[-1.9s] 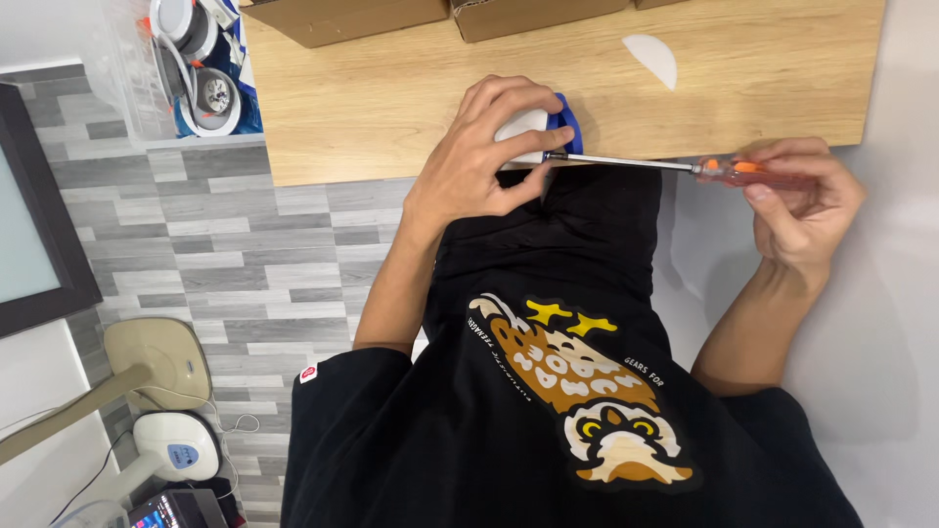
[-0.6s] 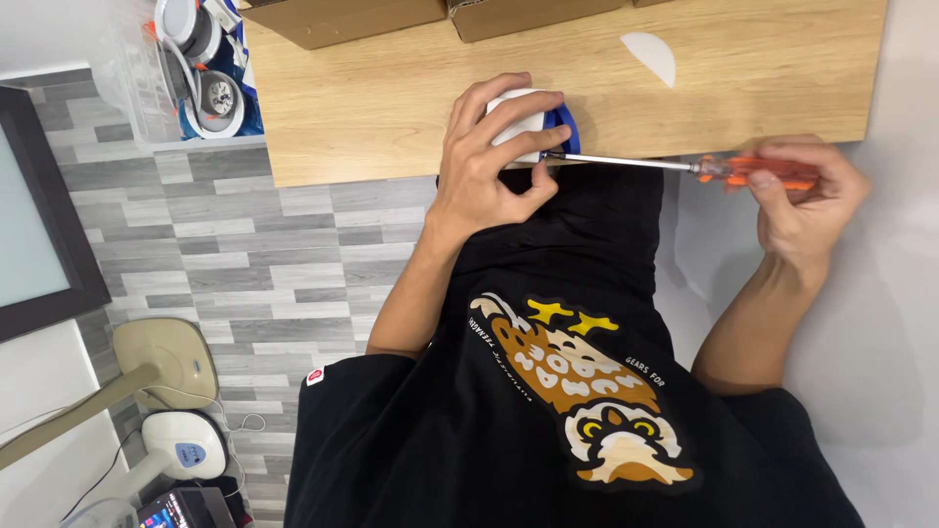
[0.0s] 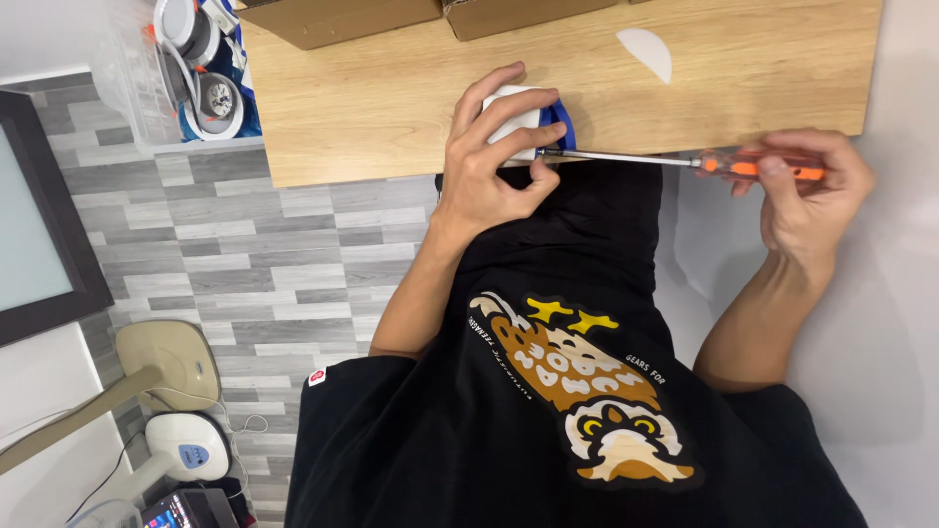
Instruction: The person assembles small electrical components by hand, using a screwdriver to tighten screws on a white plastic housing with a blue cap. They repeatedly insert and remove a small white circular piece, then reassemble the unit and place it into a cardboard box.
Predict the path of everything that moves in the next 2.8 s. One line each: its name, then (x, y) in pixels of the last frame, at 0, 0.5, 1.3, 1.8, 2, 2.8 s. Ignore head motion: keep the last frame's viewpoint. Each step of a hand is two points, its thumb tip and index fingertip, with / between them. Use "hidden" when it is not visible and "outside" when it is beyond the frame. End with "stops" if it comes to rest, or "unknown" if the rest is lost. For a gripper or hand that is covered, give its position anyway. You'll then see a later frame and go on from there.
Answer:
orange-handled screwdriver: (695, 163) (695, 167) (739, 145) (714, 116) (699, 113) (635, 85)
blue socket cap with black core: (559, 126) (559, 127) (551, 128) (551, 128) (551, 128) (540, 111)
left hand: (534, 152)/(562, 134) (538, 151)/(562, 137) (527, 104)/(525, 97) outside (550, 142)/(518, 90) (559, 153)/(550, 67)
right hand: (763, 152)/(770, 141) (758, 162)/(752, 157) (813, 170)/(821, 154) (769, 131)/(786, 125) (744, 127)/(768, 107) (669, 102)/(680, 81)

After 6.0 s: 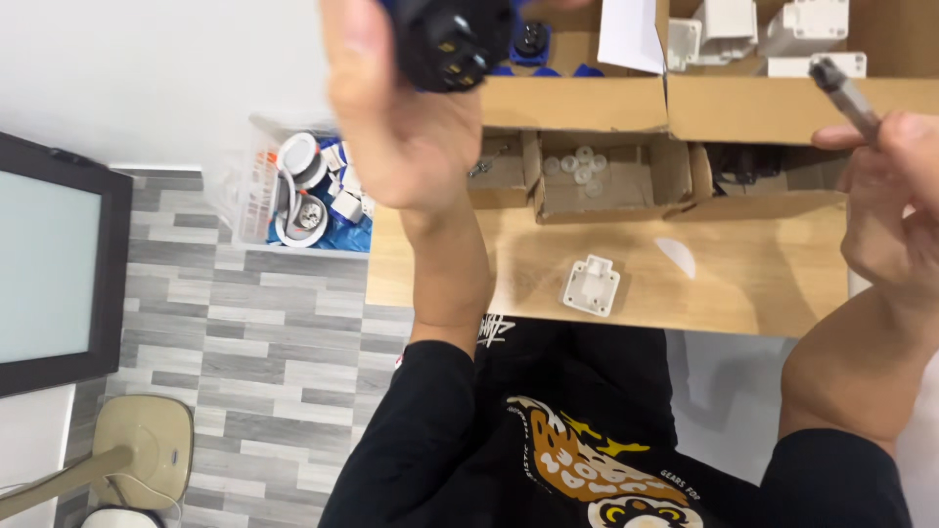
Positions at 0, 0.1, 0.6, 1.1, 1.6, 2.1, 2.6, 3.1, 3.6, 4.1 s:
orange-handled screwdriver: (863, 114) (836, 89) (802, 78) (835, 75) (828, 68) (803, 108) (813, 90) (828, 90) (809, 90) (766, 102)
blue socket cap with black core: (452, 37) (506, 17) outside (710, 22) outside (723, 20) (704, 1) outside (718, 0) outside
left hand: (378, 15)/outside outside outside outside outside outside outside outside outside outside
right hand: (877, 151)/(881, 125) (862, 125)/(870, 98) (794, 65)/(870, 151) (866, 56)/(818, 83) (854, 64)/(826, 56) (823, 82)/(774, 95) (804, 55)/(740, 91) (848, 48)/(771, 76) (851, 59)/(758, 83) (782, 69)/(713, 93)

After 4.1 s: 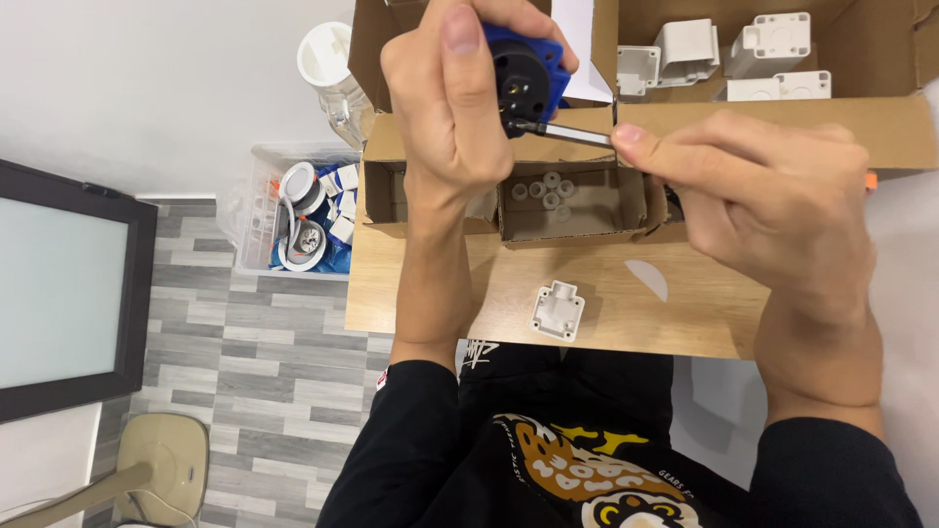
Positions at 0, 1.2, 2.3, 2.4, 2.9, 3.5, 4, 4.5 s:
orange-handled screwdriver: (675, 151) (862, 115) (782, 170) (793, 173) (900, 74) (745, 188) (777, 185) (817, 185)
blue socket cap with black core: (521, 81) (413, 14) (728, 88) (726, 108) (730, 82) (680, 99) (689, 78) (700, 79)
left hand: (462, 19)/(540, 30) (376, 30)/outside (678, 77)/outside (665, 69)/outside (660, 35)/(765, 0) (641, 46)/outside (686, 120)/outside (715, 166)/outside
right hand: (688, 119)/(622, 144) (858, 112)/(870, 65) (689, 155)/(781, 63) (692, 168)/(775, 68) (927, 25)/(813, 69) (632, 166)/(715, 79) (667, 171)/(754, 46) (742, 83)/(773, 40)

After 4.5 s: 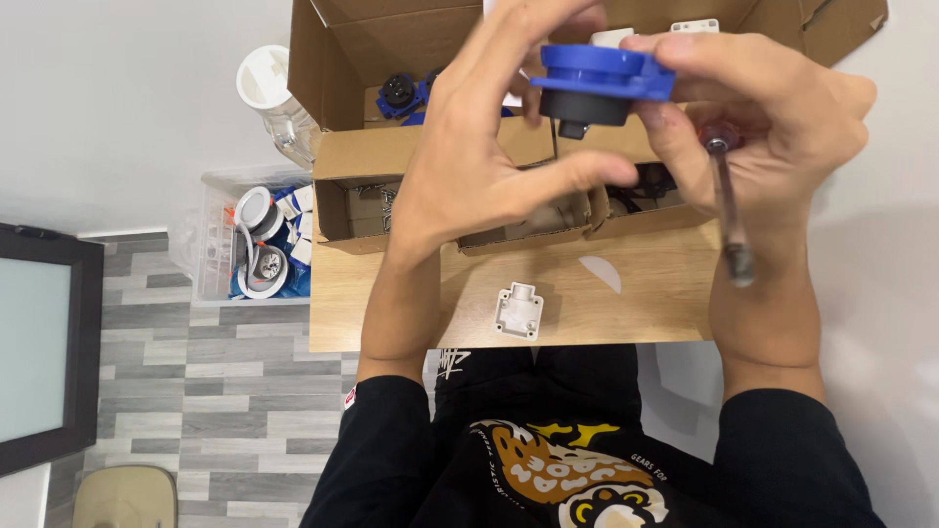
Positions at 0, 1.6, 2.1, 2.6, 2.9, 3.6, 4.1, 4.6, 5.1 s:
orange-handled screwdriver: (722, 173) (663, 182) (607, 207) (549, 297) (557, 295) (660, 231) (707, 250) (726, 252) (727, 247)
white plastic housing: (518, 311) (518, 311) (518, 311) (512, 310) (515, 301) (596, 161) (615, 155) (618, 146) (609, 129)
blue socket cap with black core: (599, 84) hidden (342, 55) (401, 51) (418, 67) (408, 92) stops
right hand: (647, 85)/(668, 46) (597, 103)/(608, 99) (546, 189)/(559, 166) (520, 355)/(515, 283) (535, 334)/(524, 284) (579, 213)/(625, 122) (592, 217)/(712, 133) (630, 213)/(728, 162) (639, 193)/(728, 148)

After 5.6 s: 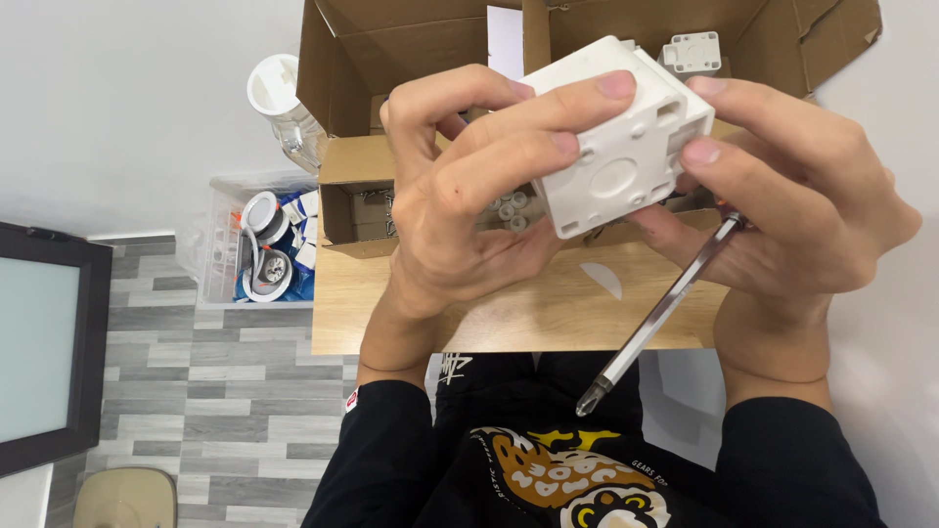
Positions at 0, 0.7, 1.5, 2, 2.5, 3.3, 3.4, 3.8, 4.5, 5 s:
orange-handled screwdriver: (713, 246) (679, 316) (643, 368) (649, 361) (590, 358) stops
white plastic housing: (616, 139) (507, 192) (505, 321) (542, 337) stops
white semicircular plastic piece: (603, 279) (603, 279) (617, 329) (613, 338) (550, 335) stops
left hand: (559, 146)/(557, 148) (522, 190)/(417, 146) (526, 342)/(495, 303) (559, 356)/(531, 319) stops
right hand: (638, 190)/(695, 157) (625, 276)/(641, 230) (639, 344)/(626, 327) (622, 337)/(627, 338) (563, 338)/(559, 330) stops

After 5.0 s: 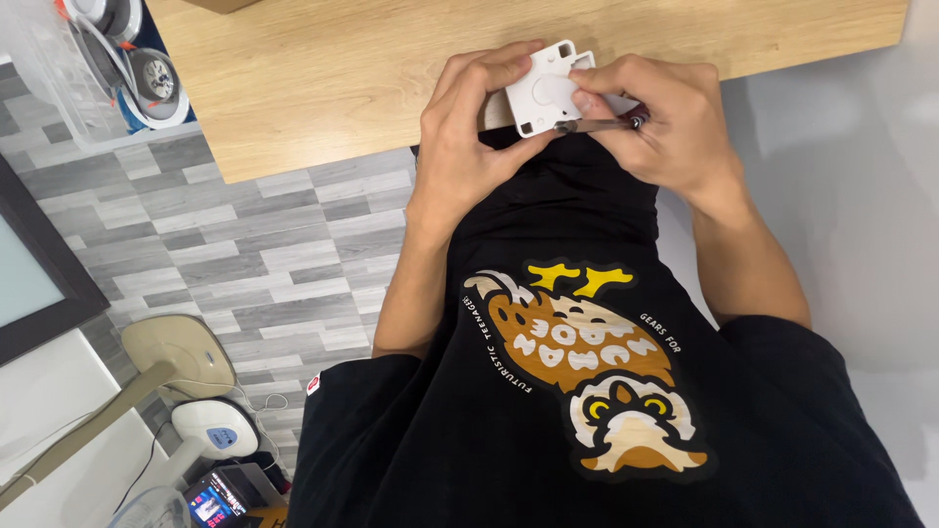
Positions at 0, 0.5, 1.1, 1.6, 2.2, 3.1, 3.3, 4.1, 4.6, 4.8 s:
orange-handled screwdriver: (619, 123) (619, 121) (633, 111) (607, 64) (567, 68) (566, 64) (566, 60) (571, 55) stops
white semicircular plastic piece: (562, 91) (563, 90) (570, 100) (551, 57) (526, 51) (528, 64) (526, 62) stops
right hand: (580, 95)/(579, 81) (581, 93)/(579, 84) (588, 93)/(591, 86) (584, 60)/(573, 45) (566, 61)/(550, 52) (557, 55)/(546, 53) (554, 53)/(544, 53) (553, 48)/(555, 59) (548, 43)/(562, 58) (549, 45)/(553, 55)

